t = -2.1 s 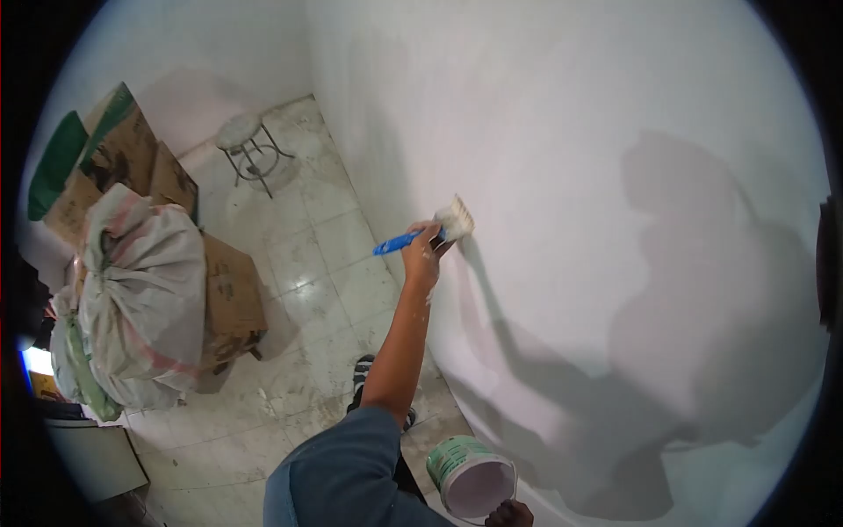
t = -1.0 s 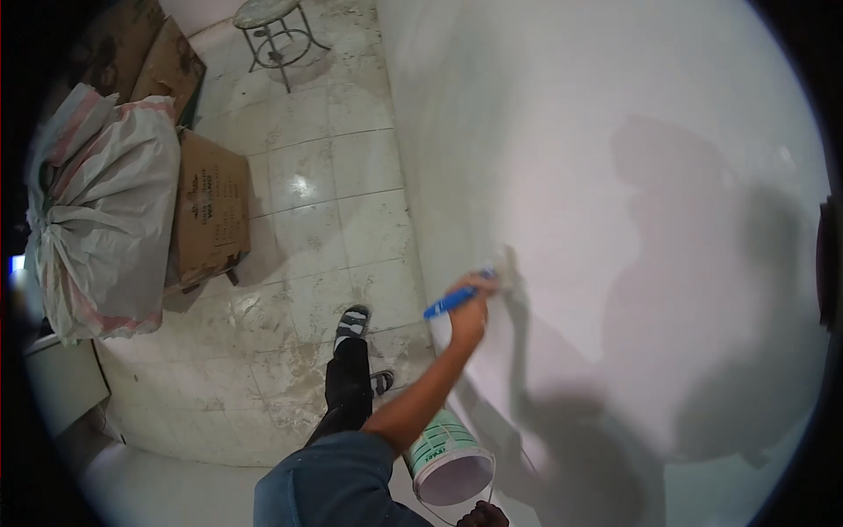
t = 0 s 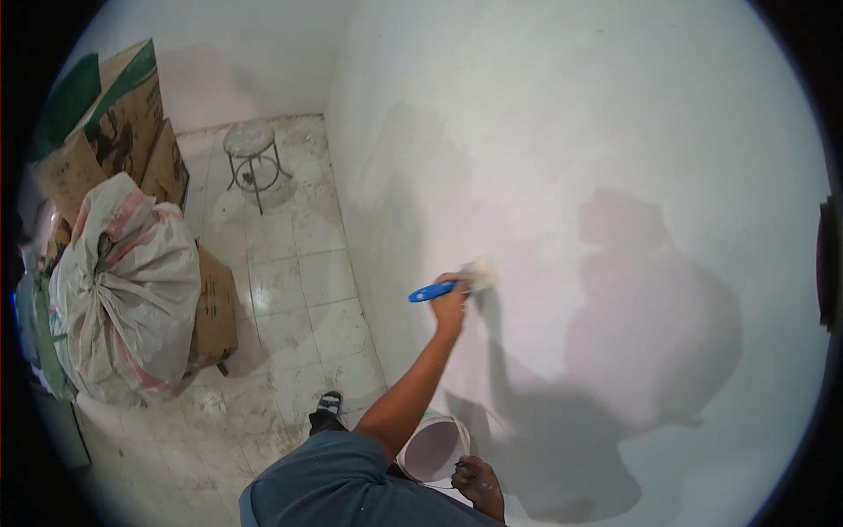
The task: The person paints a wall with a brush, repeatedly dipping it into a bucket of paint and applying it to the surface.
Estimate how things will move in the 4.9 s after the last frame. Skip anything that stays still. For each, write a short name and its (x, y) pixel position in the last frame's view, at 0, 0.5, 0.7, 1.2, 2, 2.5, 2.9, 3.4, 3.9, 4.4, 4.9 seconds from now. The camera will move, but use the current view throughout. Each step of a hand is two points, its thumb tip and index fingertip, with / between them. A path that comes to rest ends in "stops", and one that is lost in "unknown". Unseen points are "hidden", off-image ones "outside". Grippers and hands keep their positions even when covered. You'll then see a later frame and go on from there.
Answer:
blue-handled paintbrush: (456, 285) (491, 300) (413, 341) (245, 516) outside outside outside outside outside (358, 509) (314, 465)
green and white paint bucket: (432, 449) (449, 519) outside (433, 514) outside hidden hidden outside outside outside (383, 517)
left hand: (466, 280)/(462, 279) (504, 292)/(502, 293) (419, 337)/(414, 337) (264, 517)/(254, 510) outside outside outside outside outside (347, 506)/(344, 499) (313, 462)/(308, 456)
right hand: (470, 460)/(470, 466) (472, 513)/(475, 520) (470, 522)/outside (444, 507)/(445, 510) outside unknown

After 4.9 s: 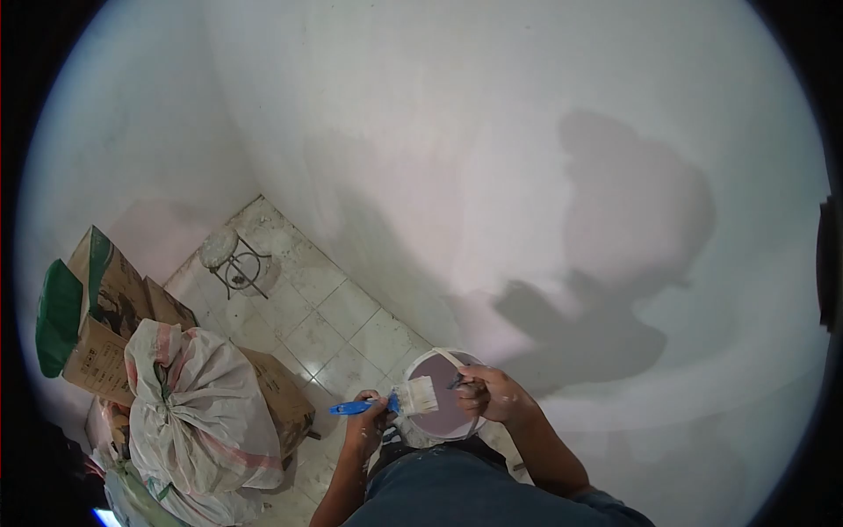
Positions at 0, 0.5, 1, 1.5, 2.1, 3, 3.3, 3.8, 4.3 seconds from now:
blue-handled paintbrush: (385, 403) (401, 215) (430, 141) (428, 160) (438, 165) (447, 89) (443, 207) (440, 191) (413, 156)
green and white paint bucket: (441, 397) (476, 401) (524, 374) (500, 389) (494, 406) (504, 391) (507, 392) (516, 393) (518, 388)
left hand: (382, 401)/(377, 399) (395, 206)/(404, 198) (433, 126)/(433, 123) (435, 143)/(437, 145) (438, 150)/(431, 151) (449, 79)/(448, 78) (451, 193)/(449, 191) (445, 176)/(437, 173) (423, 143)/(410, 143)
right hand: (464, 367)/(483, 382) (514, 374)/(527, 389) (547, 350)/(557, 363) (532, 364)/(544, 378) (532, 382)/(540, 398) (540, 371)/(550, 388) (543, 375)/(549, 389) (554, 375)/(561, 390) (545, 369)/(555, 383)

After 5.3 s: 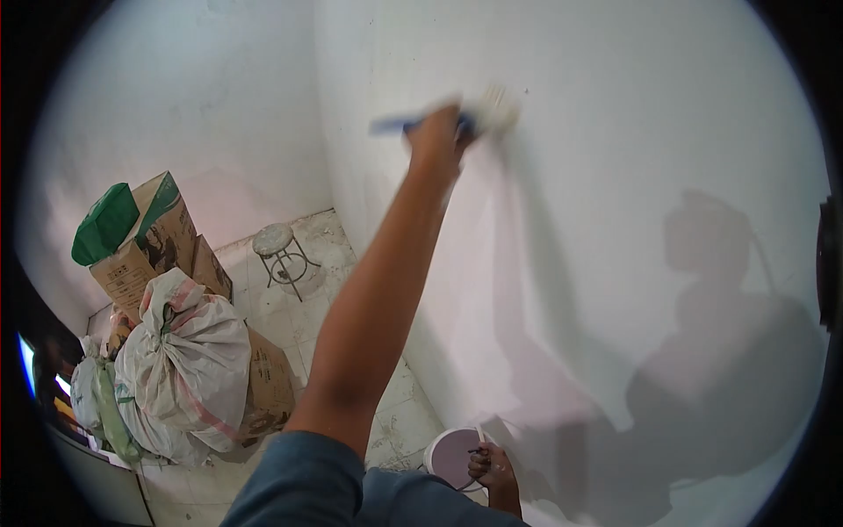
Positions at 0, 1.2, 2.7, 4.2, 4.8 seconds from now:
blue-handled paintbrush: (450, 124) (413, 231) (357, 428) (336, 417) (361, 377)
green and white paint bucket: (457, 460) (466, 470) (431, 495) (293, 445) (347, 387)
left hand: (454, 107)/(458, 109) (418, 221)/(422, 216) (364, 421)/(362, 423) (341, 421)/(347, 410) (365, 382)/(366, 376)
right hand: (481, 443)/(488, 455) (494, 460)/(504, 471) (459, 485)/(465, 497) (294, 393)/(324, 411) (355, 342)/(380, 358)

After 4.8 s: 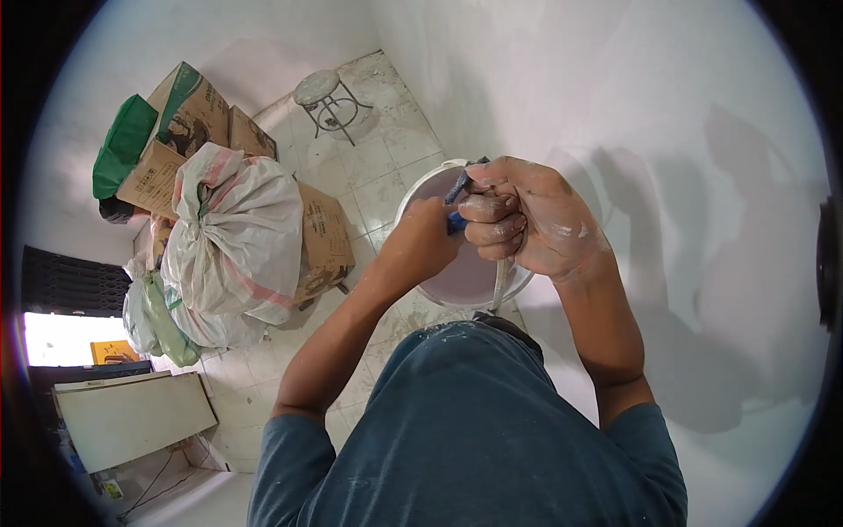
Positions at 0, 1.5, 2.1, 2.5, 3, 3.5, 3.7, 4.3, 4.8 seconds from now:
blue-handled paintbrush: (456, 221) hidden (443, 189) (445, 213) (458, 77) (498, 25) (480, 66) (489, 48) (493, 69)
green and white paint bucket: (464, 238) (504, 199) (526, 192) (525, 198) (518, 197) (529, 199) (529, 204) (536, 218) (531, 215)
left hand: (462, 227)/(461, 220) (494, 182)/(488, 179) (419, 184)/(412, 186) (431, 212)/(438, 213) (442, 54)/(457, 55) (490, 11)/(498, 11) (477, 47)/(487, 48) (504, 37)/(509, 48) (508, 57)/(514, 68)
right hand: (479, 164)/(517, 191) (522, 127)/(542, 150) (546, 130)/(563, 154) (552, 153)/(567, 174) (569, 174)/(578, 193) (585, 186)/(588, 204) (588, 193)/(591, 210) (589, 205)/(592, 222) (586, 200)/(589, 218)

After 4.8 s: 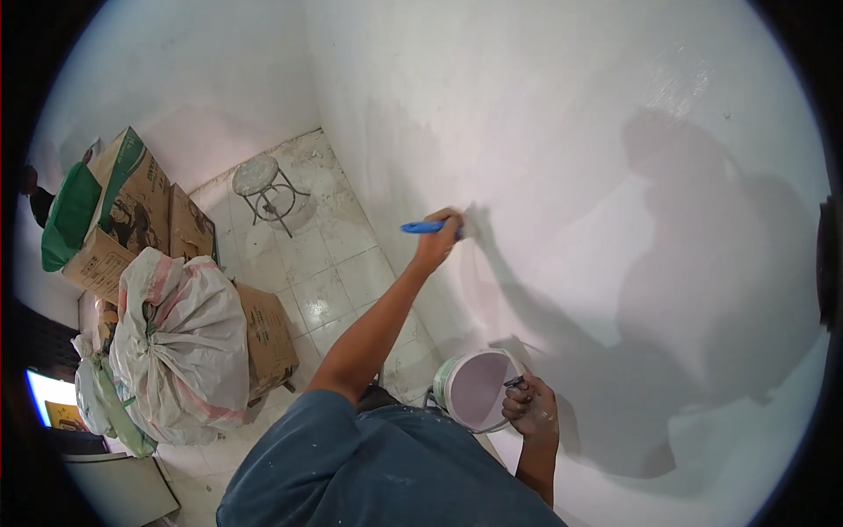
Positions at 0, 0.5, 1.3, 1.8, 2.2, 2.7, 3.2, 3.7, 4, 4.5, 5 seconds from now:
blue-handled paintbrush: (443, 227) (448, 220) (497, 159) (449, 227) (530, 26) (589, 43) (432, 251) (434, 200) (462, 208) (446, 238) (444, 255)
green and white paint bucket: (478, 390) (480, 389) (486, 407) (498, 419) (494, 415) (482, 409) (470, 394) (441, 380) (422, 378) (424, 369) (426, 367)
left hand: (459, 213)/(464, 224) (464, 196)/(469, 212) (516, 152)/(517, 161) (467, 206)/(472, 218) (549, 4)/(560, 22) (612, 32)/(626, 54) (441, 236)/(447, 245) (446, 186)/(453, 193) (473, 195)/(481, 193) (459, 227)/(467, 223) (455, 247)/(463, 249)
right hand: (529, 371)/(531, 388) (522, 373)/(527, 390) (520, 384)/(532, 401) (535, 400)/(541, 413) (528, 393)/(535, 408) (520, 389)/(529, 404) (514, 386)/(521, 401) (492, 383)/(492, 400) (473, 385)/(473, 402) (468, 382)/(469, 398) (462, 376)/(464, 394)

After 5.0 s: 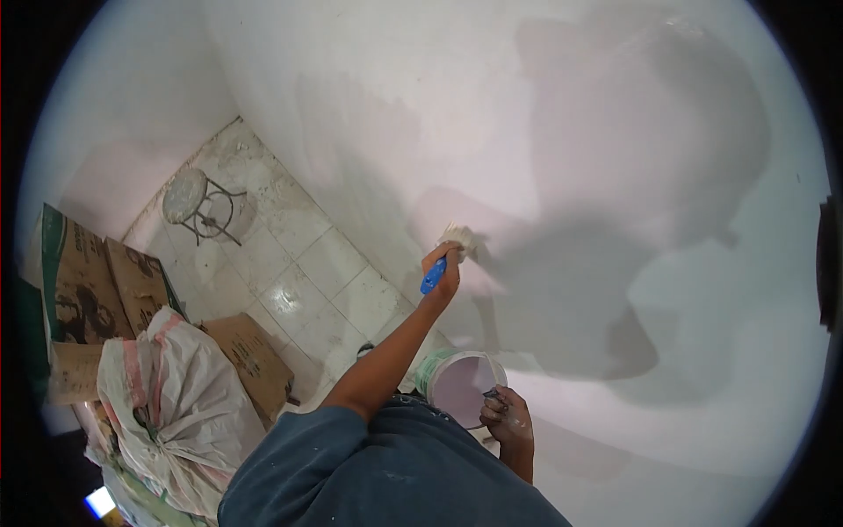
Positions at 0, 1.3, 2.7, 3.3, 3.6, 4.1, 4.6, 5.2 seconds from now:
blue-handled paintbrush: (445, 261) (448, 378) (388, 402) (390, 390) (377, 384) (383, 387) (397, 392) (384, 375)
green and white paint bucket: (461, 386) (487, 402) (502, 406) (480, 404) (473, 400) (474, 395) (469, 397) (463, 399)
left hand: (456, 249)/(466, 249) (463, 386)/(454, 369) (380, 410)/(376, 398) (384, 399)/(384, 389) (365, 389)/(364, 381) (373, 390)/(371, 383) (397, 401)/(394, 397) (369, 383)/(368, 380)
right hand: (500, 386)/(508, 402) (508, 363)/(525, 370) (506, 360)/(526, 366) (498, 353)/(515, 363) (485, 351)/(503, 361) (479, 348)/(501, 360) unknown

